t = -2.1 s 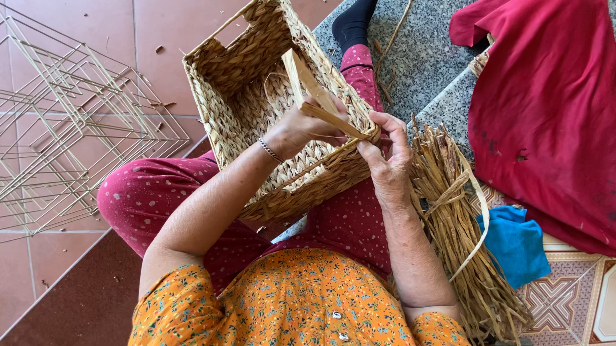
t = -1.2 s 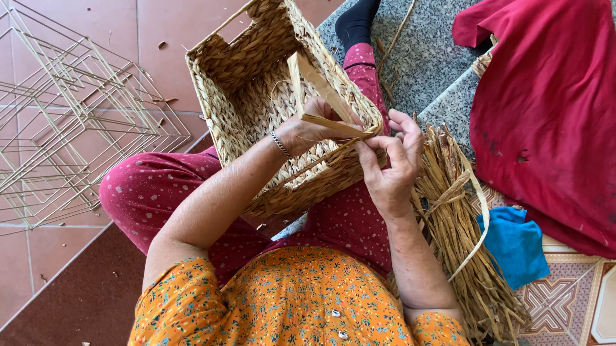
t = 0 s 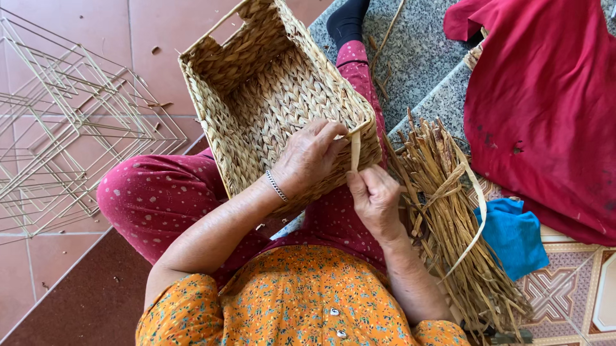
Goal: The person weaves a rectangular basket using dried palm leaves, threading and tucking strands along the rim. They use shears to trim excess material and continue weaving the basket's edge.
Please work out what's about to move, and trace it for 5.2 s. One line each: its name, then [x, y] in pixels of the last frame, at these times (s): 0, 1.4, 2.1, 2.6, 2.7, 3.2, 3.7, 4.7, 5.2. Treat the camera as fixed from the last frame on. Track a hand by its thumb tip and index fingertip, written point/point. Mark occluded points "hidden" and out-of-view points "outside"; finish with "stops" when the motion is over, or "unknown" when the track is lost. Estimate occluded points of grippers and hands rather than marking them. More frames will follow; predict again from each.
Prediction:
dried palm leaf strand: [356, 163] [273, 70] [291, 79] [294, 78] [299, 75] [305, 69] [318, 100] [359, 162] [351, 180]
left hand: [342, 144]/[343, 132] [248, 84]/[244, 36] [323, 95]/[329, 107] [345, 134]/[343, 119] [348, 134]/[346, 118] [341, 133]/[347, 118] [338, 117]/[347, 119] [344, 132]/[339, 129] [342, 159]/[352, 125]
right hand: [351, 170]/[361, 186] [356, 140]/[372, 107] [354, 139]/[372, 106] [352, 140]/[373, 107] [351, 140]/[374, 108] [349, 142]/[378, 121] [371, 162]/[375, 167] [360, 173]/[368, 185] [348, 209]/[350, 207]

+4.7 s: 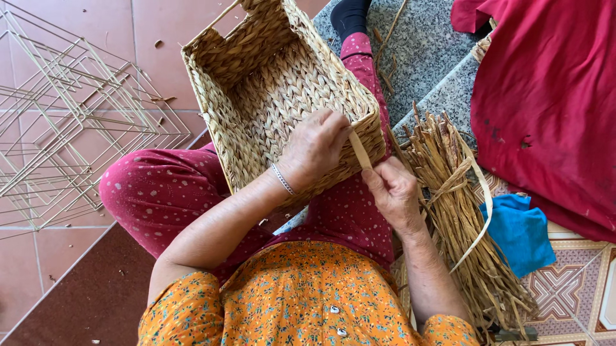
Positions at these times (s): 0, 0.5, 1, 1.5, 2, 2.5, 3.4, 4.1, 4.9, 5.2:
dried palm leaf strand: [364, 161] [355, 181] [272, 84] [240, 60] [257, 71] [260, 67] [278, 74] [290, 79] [282, 80] [288, 81]
left hand: [347, 131]/[342, 128] [345, 159]/[356, 125] [259, 67]/[270, 68] [217, 37]/[233, 34] [223, 38]/[241, 39] [193, 22]/outside [300, 103]/[310, 120] [333, 142]/[336, 132] [331, 130]/[334, 126] [334, 137]/[337, 123]
right hand: [364, 173]/[373, 185] [351, 210]/[354, 208] [354, 139]/[375, 101] [324, 136]/[330, 128] [360, 178]/[359, 188] [474, 229]/[476, 224] [343, 149]/[382, 105] [341, 149]/[378, 108] stops

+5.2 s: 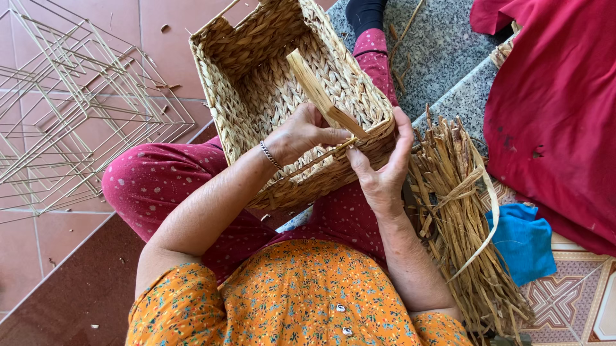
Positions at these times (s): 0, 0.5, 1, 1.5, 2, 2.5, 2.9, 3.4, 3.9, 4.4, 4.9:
dried palm leaf strand: [304, 75] [314, 67] [331, 72] [372, 181] [370, 182] [353, 169] [364, 190] [275, 57] [292, 69] [290, 71] [315, 83]
left hand: [348, 137]/[351, 123] [347, 132]/[349, 128] [348, 126]/[345, 133] [350, 135]/[352, 124] [354, 143]/[356, 133] [345, 150]/[345, 141] [335, 159]/[351, 131] [319, 100]/[321, 105] [266, 34]/outside [254, 30]/[272, 46] [338, 126]/[339, 120]
right hand: [350, 149]/[398, 109] [358, 146]/[365, 152] [354, 144]/[358, 146] [412, 244]/[415, 248] [378, 224]/[391, 196] [346, 182]/[356, 197] [369, 200]/[359, 208] [354, 141]/[377, 104] [355, 146]/[386, 106] stops

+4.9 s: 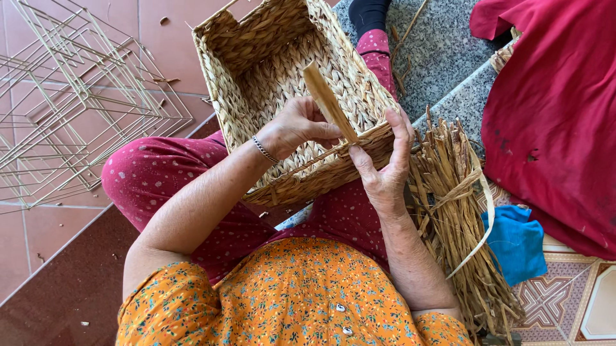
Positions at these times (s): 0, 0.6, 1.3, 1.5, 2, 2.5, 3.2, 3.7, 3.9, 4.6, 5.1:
dried palm leaf strand: [318, 85] [323, 80] [346, 142] [366, 179] [364, 194] [340, 176] [274, 90] [285, 91] [297, 92] [313, 100] [317, 96]
left hand: [339, 129]/[340, 122] [344, 135]/[346, 127] [330, 117]/[340, 119] [333, 130]/[340, 116] [336, 154]/[341, 126] [335, 159]/[338, 136] [254, 74]/[204, 34] [261, 68]/[251, 74] [285, 76]/[308, 100] [342, 135]/[341, 120] [342, 132]/[346, 118]
right hand: [353, 149]/[390, 111] [350, 147]/[389, 111] [380, 192]/[385, 199] [405, 251]/[412, 251] [359, 183]/[359, 172] [329, 188]/[343, 199] [352, 146]/[401, 97] [353, 146]/[397, 97] [353, 147]/[397, 98] [349, 146]/[398, 102] [348, 149]/[396, 103]

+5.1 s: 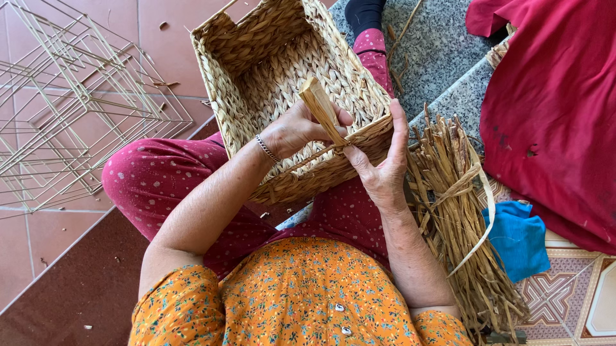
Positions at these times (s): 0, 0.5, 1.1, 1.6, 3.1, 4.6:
dried palm leaf strand: [316, 98] [312, 105] [365, 194] [358, 193] [307, 168] [304, 158]
left hand: [341, 133]/[345, 119] [341, 130]/[339, 125] [330, 146]/[348, 134] [331, 149]/[335, 126] [311, 150]/[320, 144] [342, 143]/[346, 142]
right hand: [347, 150]/[394, 104] [338, 148]/[356, 148] [395, 270]/[403, 271] [349, 174]/[353, 180] [354, 155]/[401, 104] [352, 152]/[399, 108]

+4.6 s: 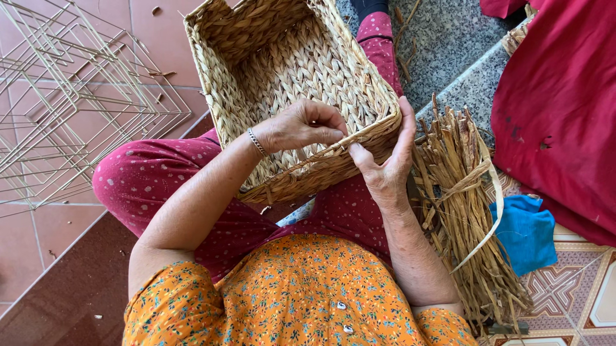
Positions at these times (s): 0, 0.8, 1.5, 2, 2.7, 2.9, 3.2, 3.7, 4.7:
dried palm leaf strand: [304, 153] [307, 149] [404, 164] [423, 158] [349, 170] [349, 172] [350, 169] [370, 165] [342, 126]
left hand: [343, 138]/[347, 136] [341, 138]/[348, 136] [348, 157]/[351, 104] [344, 154]/[335, 144] [353, 136]/[361, 134] [354, 137]/[364, 131] [354, 136]/[363, 129] [332, 109]/[340, 115] [356, 91]/[354, 95]
right hand: [354, 146]/[403, 99] [352, 147]/[411, 107] [472, 192]/[467, 184] [540, 154]/[515, 157] [359, 140]/[373, 136] [369, 144]/[368, 135] [374, 151]/[366, 132] [395, 143]/[399, 109] [395, 127]/[395, 110]

